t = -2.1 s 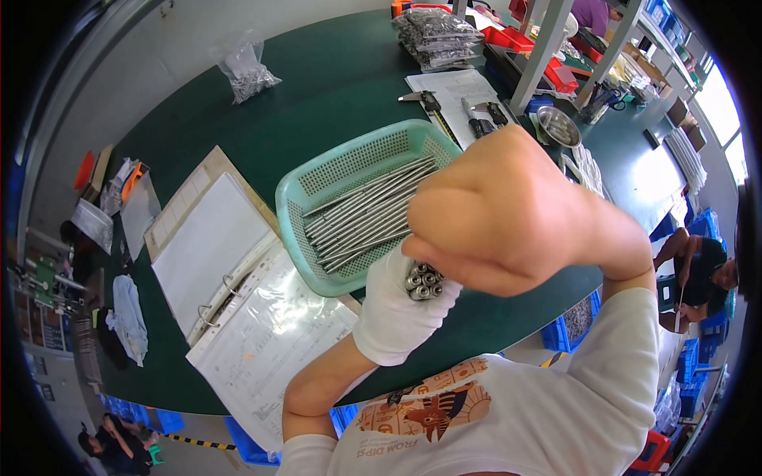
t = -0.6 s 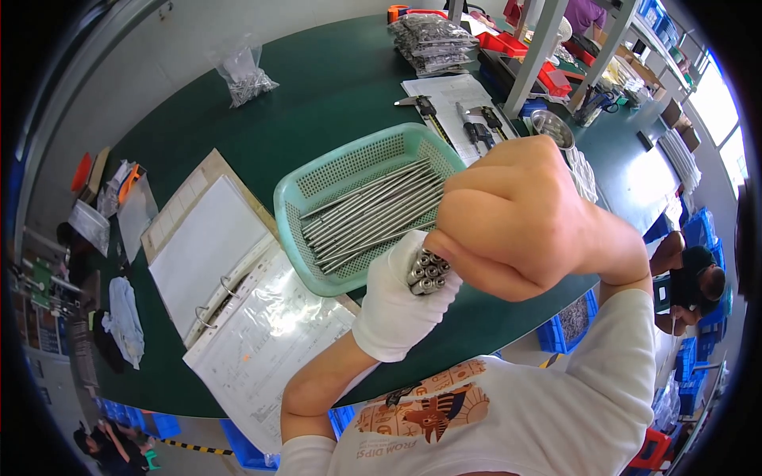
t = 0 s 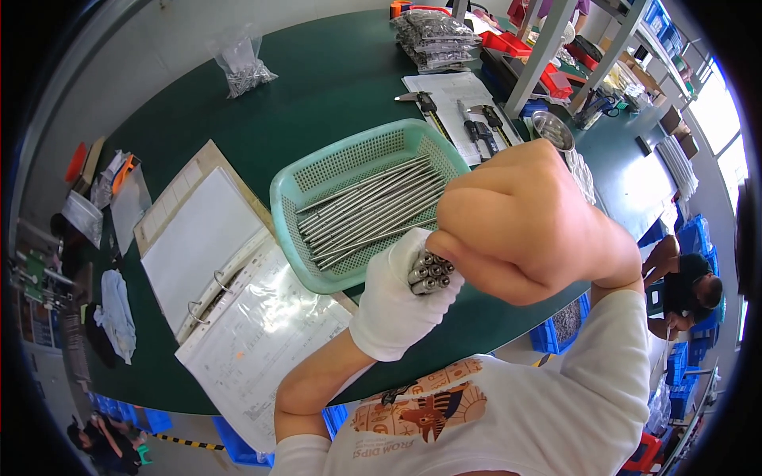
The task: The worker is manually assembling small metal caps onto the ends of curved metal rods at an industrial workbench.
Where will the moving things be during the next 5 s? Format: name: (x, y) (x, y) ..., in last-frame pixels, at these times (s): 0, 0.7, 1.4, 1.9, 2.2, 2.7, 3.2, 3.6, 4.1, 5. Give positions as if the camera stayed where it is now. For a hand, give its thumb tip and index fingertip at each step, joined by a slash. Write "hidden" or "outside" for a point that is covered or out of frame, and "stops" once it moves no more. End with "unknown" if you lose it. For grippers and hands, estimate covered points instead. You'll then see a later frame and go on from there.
bundle of metal rods: (430, 273) (427, 269) (422, 262) (425, 258) (425, 258) (425, 263) (428, 269) (423, 266) (416, 264) (386, 262)
thin metal pin: hidden hidden hidden hidden hidden hidden hidden (458, 244) (445, 227) (465, 249)
left hand: (460, 266)/(450, 254) (460, 265)/(447, 256) (456, 259)/(444, 251) (457, 270)/(444, 256) (456, 262)/(440, 250) (456, 259)/(438, 249) (458, 262)/(443, 247) (457, 263)/(445, 250) (456, 257)/(436, 245) (439, 274)/(427, 258)
right hand: (444, 241)/(478, 236) (456, 250)/(488, 246) (457, 246)/(488, 242) (437, 269)/(477, 256) (440, 274)/(471, 261) (435, 255)/(468, 245) (434, 260)/(466, 254) (438, 250)/(456, 242) (428, 241)/(454, 232) (467, 239)/(485, 227)

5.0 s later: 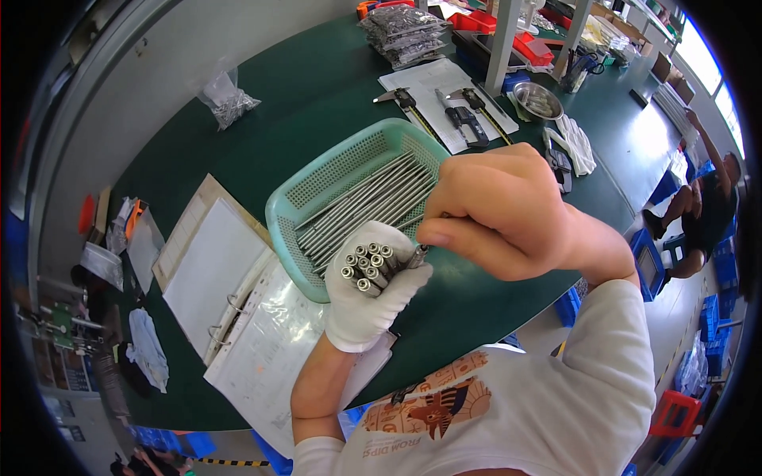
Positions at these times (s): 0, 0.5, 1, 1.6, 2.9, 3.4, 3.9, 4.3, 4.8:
bundle of metal rods: (369, 267) (365, 276) (363, 278) (357, 267) (356, 268) (350, 262) stops
thin metal pin: (425, 246) (429, 240) (419, 229) (412, 221) (404, 217) (393, 212) (388, 196) (386, 194) (392, 210)
single metal rod: (416, 259) (415, 262) (413, 267) (405, 254) (404, 253) (397, 249) (391, 261) (390, 263) (395, 245)
left hand: (425, 271)/(408, 257) (423, 274)/(407, 258) (425, 274)/(409, 253) (413, 264)/(397, 249) (410, 263)/(400, 252) (403, 256)/(390, 242) (386, 245)/(378, 229) (386, 244)/(377, 230) (392, 252)/(389, 238)
right hand: (425, 236)/(442, 220) (421, 227)/(433, 207) (416, 238)/(440, 228) (421, 211)/(416, 205) (416, 201)/(406, 201) (411, 221)/(402, 210) (393, 245)/(402, 228) (382, 246)/(407, 223) (395, 206)/(395, 197)

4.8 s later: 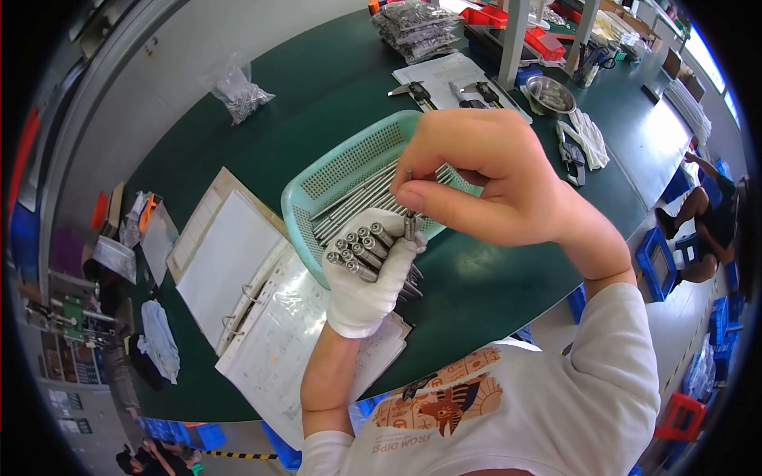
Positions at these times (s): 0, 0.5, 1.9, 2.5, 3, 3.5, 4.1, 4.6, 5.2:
bundle of metal rods: (363, 251) (374, 272) (388, 263) (399, 271) hidden hidden (391, 261) (389, 271) (387, 275)
thin metal pin: (410, 193) (436, 206) (459, 211) (465, 226) hidden hidden (445, 217) (439, 219) (430, 230)
single metal rod: (411, 232) (425, 252) (427, 245) (433, 252) hidden hidden (423, 243) (424, 251) (425, 251)
left hand: (409, 239)/(406, 225) (423, 259)/(423, 253) (433, 253)/(431, 242) (443, 259)/(437, 248) (424, 262)/(424, 250) (417, 256)/(414, 243) (431, 255)/(430, 238) (428, 261)/(430, 248) (430, 264)/(430, 252)
right hand: (413, 189)/(412, 180) (444, 197)/(437, 195) (501, 302)/(491, 52) (488, 234)/(457, 57) unknown

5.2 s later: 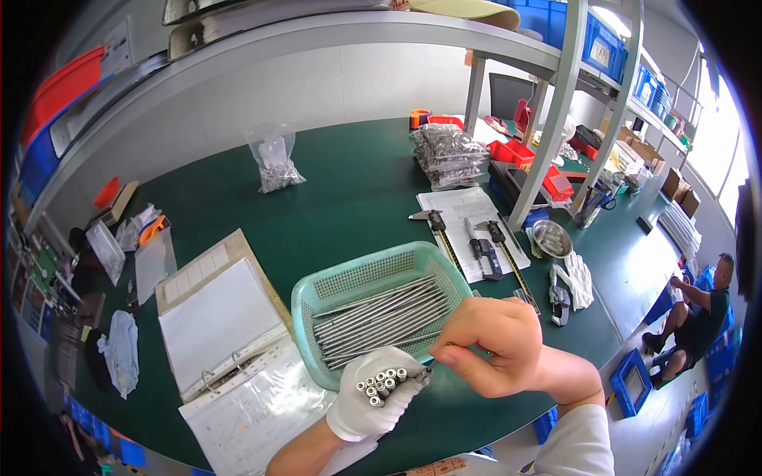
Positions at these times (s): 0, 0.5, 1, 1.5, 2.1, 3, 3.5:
bundle of metal rods: (381, 386) (382, 387) (374, 381) (353, 376) (359, 376) (368, 376) (400, 372)
thin metal pin: (435, 362) (435, 371) (458, 352) hidden hidden hidden hidden
single metal rod: (423, 375) (424, 377) (416, 373) (407, 378) (580, 241) (583, 309) (559, 301)
left hand: (420, 383)/(422, 374) (421, 382)/(424, 372) (415, 377)/(415, 372) (388, 367)/(379, 348) (369, 351)/(358, 342) (389, 359)/(378, 360) (442, 368)/(426, 377)
right hand: (436, 351)/(444, 348) (438, 363)/(439, 359) (483, 325)/(483, 323) (405, 368)/(400, 351) (587, 247)/(587, 236) (587, 307)/(589, 304) (515, 358)/(510, 349)

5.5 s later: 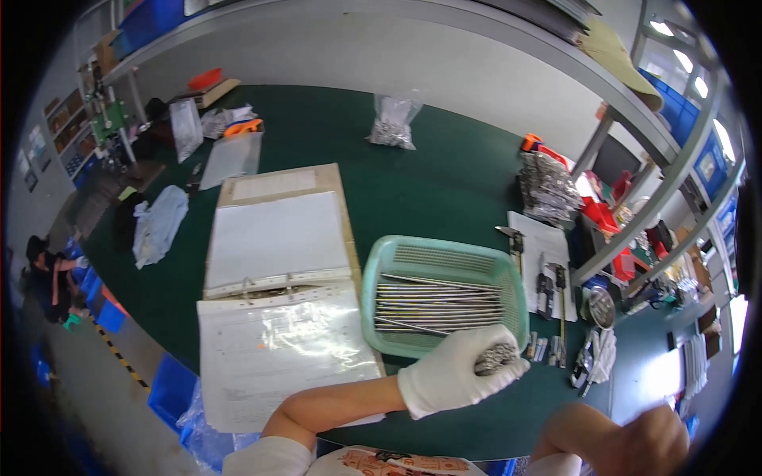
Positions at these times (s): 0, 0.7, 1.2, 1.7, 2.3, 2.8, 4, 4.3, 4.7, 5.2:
bundle of metal rods: (495, 358) (479, 357) (478, 359) (472, 360) (473, 356) (470, 356) (475, 363) (470, 364) (476, 363) (472, 373)
left hand: (524, 367)/(509, 362) (508, 367)/(509, 349) (505, 371)/(507, 352) (499, 376)/(511, 344) (501, 372)/(504, 350) (498, 371)/(499, 352) (506, 379)/(503, 360) (497, 379)/(498, 362) (505, 378)/(503, 361) (501, 384)/(508, 362)

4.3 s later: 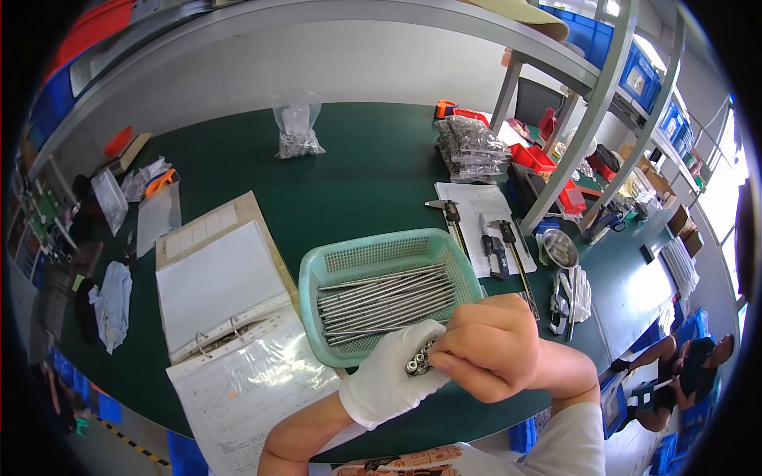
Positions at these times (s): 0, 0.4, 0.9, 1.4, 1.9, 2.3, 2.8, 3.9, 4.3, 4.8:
thin metal pin: hidden hidden (439, 346) hidden hidden hidden (469, 334) (461, 345) (491, 342) (461, 332)
right hand: (435, 357)/(447, 351) (443, 335)/(440, 332) (436, 348)/(434, 346) (431, 343)/(454, 342) (450, 341)/(468, 338) (442, 346)/(458, 344) (454, 339)/(467, 337) (450, 346)/(465, 343) (463, 338)/(482, 338) (448, 335)/(466, 333)

